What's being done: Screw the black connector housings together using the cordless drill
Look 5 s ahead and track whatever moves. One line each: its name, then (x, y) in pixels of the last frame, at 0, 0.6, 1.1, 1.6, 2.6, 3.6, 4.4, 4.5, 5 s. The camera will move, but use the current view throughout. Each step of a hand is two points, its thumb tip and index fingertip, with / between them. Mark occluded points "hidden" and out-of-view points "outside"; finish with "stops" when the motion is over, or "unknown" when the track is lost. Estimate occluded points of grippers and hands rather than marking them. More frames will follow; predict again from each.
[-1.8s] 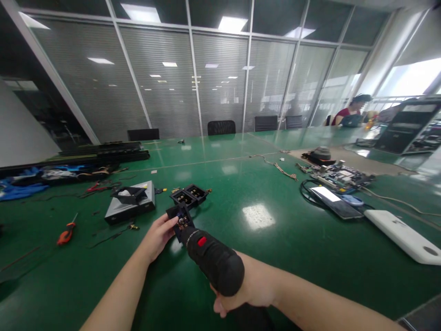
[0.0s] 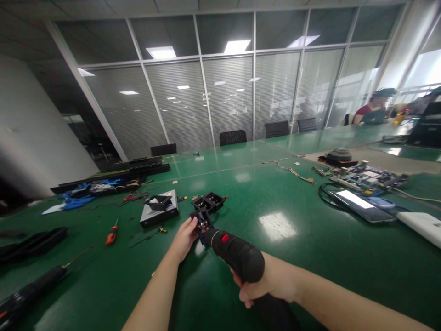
left hand: (200, 218)/(203, 219) (200, 219)/(203, 219) (199, 219)/(203, 219) (201, 219)/(205, 218) (200, 218)/(204, 219) (201, 218)/(204, 219) (202, 232)/(204, 217) (201, 234)/(204, 218) (206, 235)/(205, 219)

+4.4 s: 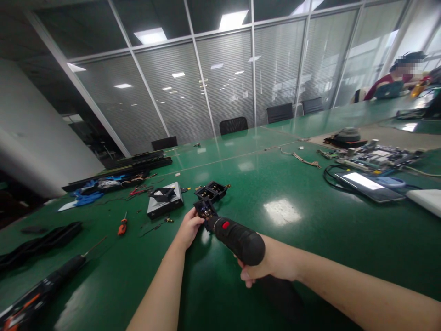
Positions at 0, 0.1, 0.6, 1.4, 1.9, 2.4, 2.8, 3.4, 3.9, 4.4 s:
left hand: (205, 220)/(207, 206) (205, 221)/(207, 206) (210, 223)/(208, 207) (212, 221)/(208, 208) (211, 220)/(208, 208) (212, 223)/(209, 209) stops

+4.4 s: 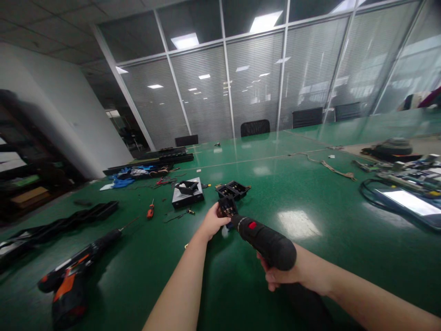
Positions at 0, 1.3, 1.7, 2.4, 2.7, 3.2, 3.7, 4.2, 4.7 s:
right hand: (265, 287)/(263, 268) (267, 283)/(263, 261) (267, 282)/(258, 256) (267, 282)/(256, 255) (267, 286)/(261, 265) (269, 287)/(262, 266) (269, 287)/(263, 275) (268, 290)/(262, 273) (270, 291)/(260, 270)

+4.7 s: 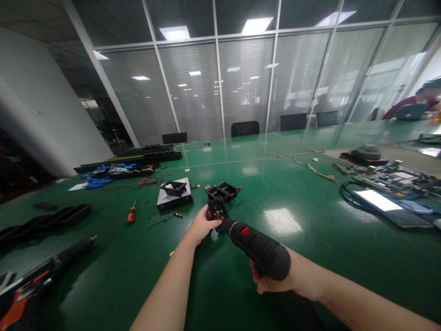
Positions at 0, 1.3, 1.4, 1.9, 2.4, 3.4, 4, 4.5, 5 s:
left hand: (224, 222)/(220, 207) (225, 223)/(220, 208) (225, 223)/(220, 208) (225, 222)/(220, 207) (225, 222)/(221, 207) (209, 201)/(217, 206) (212, 204)/(218, 206) stops

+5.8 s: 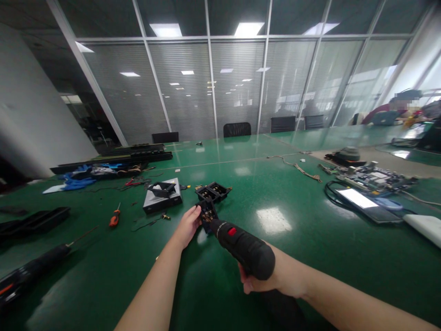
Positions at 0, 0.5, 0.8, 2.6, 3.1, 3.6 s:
black cordless drill with red switch: (247, 250) (248, 249) (248, 250) (251, 255) (252, 256) (252, 258)
right hand: (245, 301)/(245, 283) (245, 301)/(244, 282) (246, 300)/(244, 281) (238, 262)/(232, 255) unknown

